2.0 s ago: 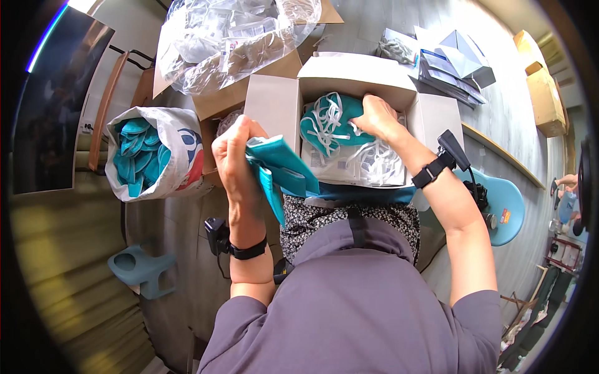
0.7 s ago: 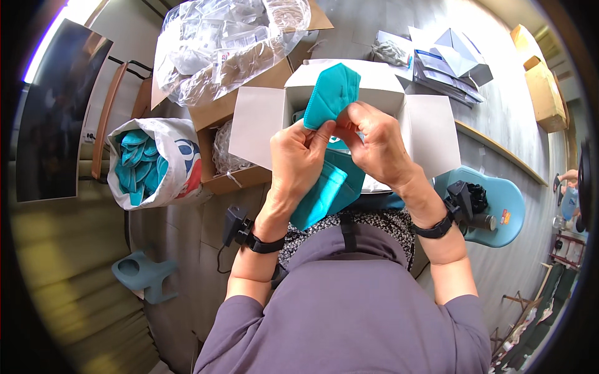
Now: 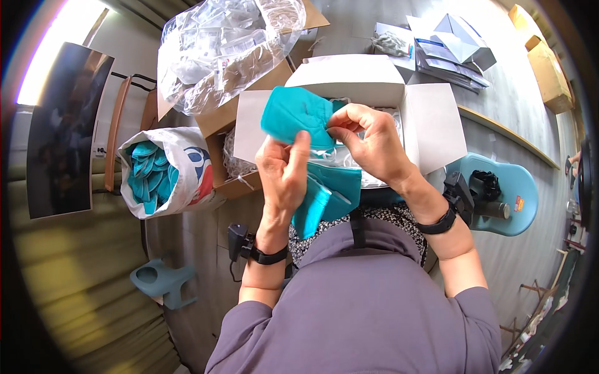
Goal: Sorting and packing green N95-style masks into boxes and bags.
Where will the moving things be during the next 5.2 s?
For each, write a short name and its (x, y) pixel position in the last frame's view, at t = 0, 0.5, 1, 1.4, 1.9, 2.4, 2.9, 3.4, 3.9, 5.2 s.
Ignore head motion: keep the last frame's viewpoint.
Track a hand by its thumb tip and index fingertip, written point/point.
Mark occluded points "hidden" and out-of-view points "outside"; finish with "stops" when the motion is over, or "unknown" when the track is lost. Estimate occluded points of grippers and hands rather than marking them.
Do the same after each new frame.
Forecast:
stack of teal masks: (325, 194) (305, 222) (317, 200) (322, 199) (322, 185) (244, 196) (269, 193) (313, 198) (324, 192) (336, 194)
teal folded mask: (298, 118) (287, 129) (335, 120) (330, 122) (307, 97) (203, 124) hidden hidden hidden hidden
teal folded mask: hidden hidden hidden hidden hidden (323, 132) (319, 134) (342, 119) (350, 134) (349, 117)
left hand: (308, 131)/(309, 126) (295, 147)/(309, 151) (323, 139)/(320, 135) (321, 142)/(318, 145) (300, 127)/(297, 128) (203, 149)/(195, 140) (231, 140)/(253, 168) (331, 152)/(325, 134) (342, 146)/(339, 136) (340, 144)/(334, 147)
right hand: (333, 132)/(335, 126) (374, 99)/(371, 80) (353, 101)/(352, 90) (343, 116)/(346, 113) (315, 143)/(325, 138) (380, 121)/(384, 124) (326, 110)/(315, 107) (378, 116)/(366, 112) (374, 126)/(368, 122) (367, 96)/(365, 100)

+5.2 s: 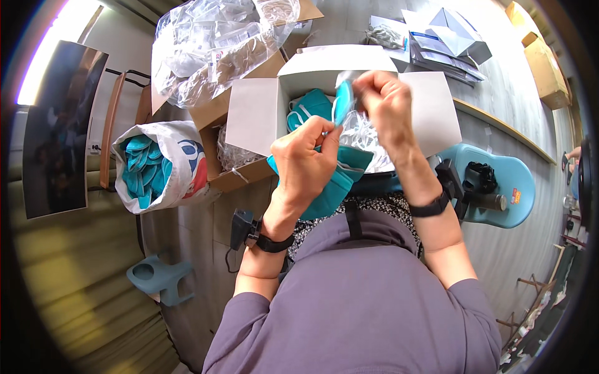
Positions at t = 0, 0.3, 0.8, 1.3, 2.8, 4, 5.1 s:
stack of teal masks: (330, 182) (322, 175) (291, 184) (319, 191) (270, 212) (309, 192) (263, 192)
teal folded mask: (343, 103) (337, 100) (348, 113) (339, 128) (280, 188) hidden hidden
teal folded mask: (310, 111) (310, 111) (310, 111) (310, 111) (310, 111) (334, 116) (336, 156)
left hand: (334, 132)/(329, 134) (317, 122)/(315, 113) (304, 104)/(322, 116) (333, 134)/(324, 142) (253, 192)/(256, 187) (337, 139)/(314, 144) (296, 165)/(307, 152)
right hand: (361, 84)/(360, 87) (373, 93)/(375, 74) (386, 102)/(377, 97) (350, 115)/(348, 109) (339, 94)/(334, 97) (327, 129)/(330, 128) (362, 135)/(362, 129)

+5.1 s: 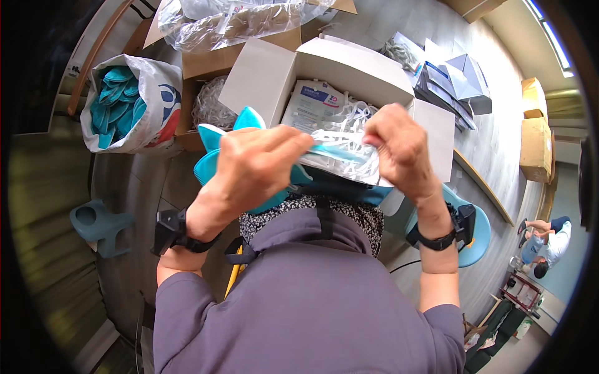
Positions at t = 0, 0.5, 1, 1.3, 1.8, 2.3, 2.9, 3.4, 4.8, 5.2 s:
stack of teal masks: (248, 168) (237, 180) (292, 198) (298, 201) (283, 231) (304, 221) (254, 230) (210, 144) (110, 87) (113, 90)
teal folded mask: (329, 152) (257, 90) (301, 102) (301, 102) (287, 127) (303, 97) (297, 114) hidden hidden hidden
left hand: (293, 149)/(310, 141) (225, 111)/(221, 106) (297, 126)/(286, 120) (303, 129)/(292, 125) (299, 149)/(297, 153) (310, 124)/(320, 139) (293, 144)/(293, 148) (188, 82)/(225, 87) (130, 99)/(122, 87) (136, 97)/(142, 95)
right hand: (367, 142)/(372, 137) (394, 118)/(390, 103) (310, 145)/(314, 130) (318, 146)/(318, 134) (370, 124)/(370, 123) (318, 148)/(316, 128) (357, 113)/(344, 98) (231, 192)/(250, 107) (294, 122)/(294, 106) (296, 120)/(292, 111)

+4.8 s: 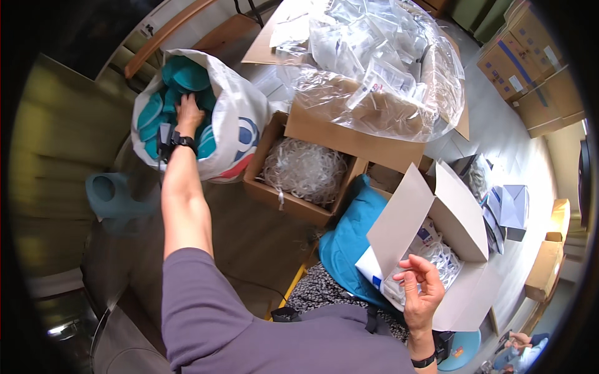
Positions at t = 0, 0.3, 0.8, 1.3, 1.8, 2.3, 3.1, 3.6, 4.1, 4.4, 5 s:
stack of teal masks: (187, 82) (189, 87) (191, 87) (212, 98) stops
bunch of white elastic straps: (435, 262) (435, 262) (435, 262) (435, 262) (417, 269) (478, 287) (484, 265) (472, 267) (319, 131) (324, 158) (324, 195)
white plastic mask packet: (423, 237) (423, 237) (423, 237) (423, 237) (423, 237) (423, 237) (423, 237) (423, 237) (423, 237) (423, 237) (380, 266)
left hand: (204, 108)/(200, 88) (212, 108)/(219, 109) (223, 110)/(229, 112) (309, 147)/(303, 139) (406, 268)/(429, 240) (430, 291)/(445, 240) (457, 268)/(462, 258) (471, 253)/(505, 236) (316, 76)/(316, 51) (313, 163)/(324, 125) (415, 266)/(422, 247)
right hand: (406, 272)/(411, 257) (409, 272)/(409, 263) (429, 288)/(430, 283) (413, 229)/(421, 216) (414, 293)/(432, 255) (486, 295)/(488, 291) (503, 283)/(502, 283) (500, 322)/(504, 290) (409, 310)/(409, 301) (401, 322)/(398, 315) (384, 333)/(381, 327)

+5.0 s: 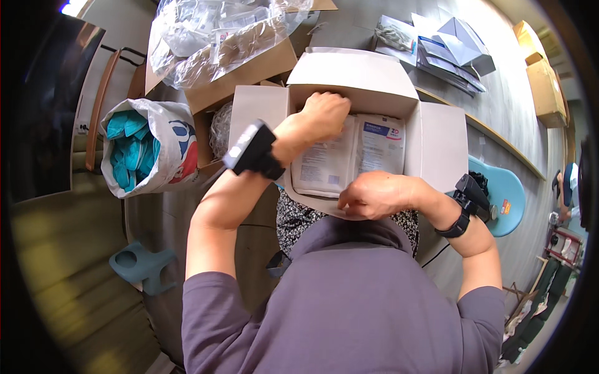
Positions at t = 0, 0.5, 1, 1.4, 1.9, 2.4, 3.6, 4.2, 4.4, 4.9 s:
white plastic mask packet: (324, 157) (332, 162) (362, 157) (360, 152) (365, 158) (359, 155) (373, 162) (375, 170) (377, 167) (406, 171)
left hand: (343, 133)/(341, 113) (340, 155)/(342, 127) (353, 159)/(361, 119) (349, 155)/(342, 144) (348, 160)/(345, 155) (357, 160)/(353, 148) (364, 160)/(361, 156) (377, 152)/(368, 150) (381, 147)/(369, 151) (355, 179)/(346, 164)
right hand: (351, 212)/(348, 209) (384, 163)/(387, 139) (381, 166)/(380, 157) (382, 162)/(379, 134) (387, 155)/(390, 144) (387, 148)/(388, 143) (394, 114)/(380, 116) (381, 141)/(387, 143) (386, 125)/(390, 132) (416, 89)/(423, 98)

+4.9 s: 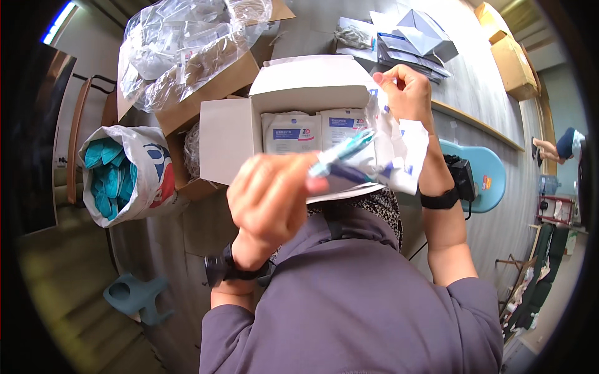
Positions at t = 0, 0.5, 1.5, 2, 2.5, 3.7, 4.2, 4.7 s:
white plastic mask packet: (374, 154) (324, 129) (391, 99) (411, 98) (374, 122) (425, 60) (310, 80) (197, 10)
teal masks with white straps: (348, 150) (339, 142) (323, 128) (323, 128) (323, 136) (338, 160) stops
left hand: (321, 165)/(310, 151) (287, 103)/(302, 113) (329, 125)/(320, 94) (313, 128)/(314, 122) (324, 137)/(324, 131) (331, 157)/(306, 125) (306, 97)/(302, 95) (226, 1)/(233, 8)
right hand: (375, 77)/(383, 84) (326, 210)/(320, 167) (444, 106)/(433, 95) (450, 96)/(442, 88) (402, 96)/(401, 93) (456, 78)/(452, 69) (368, 101)/(356, 99) (350, 144)/(344, 142)

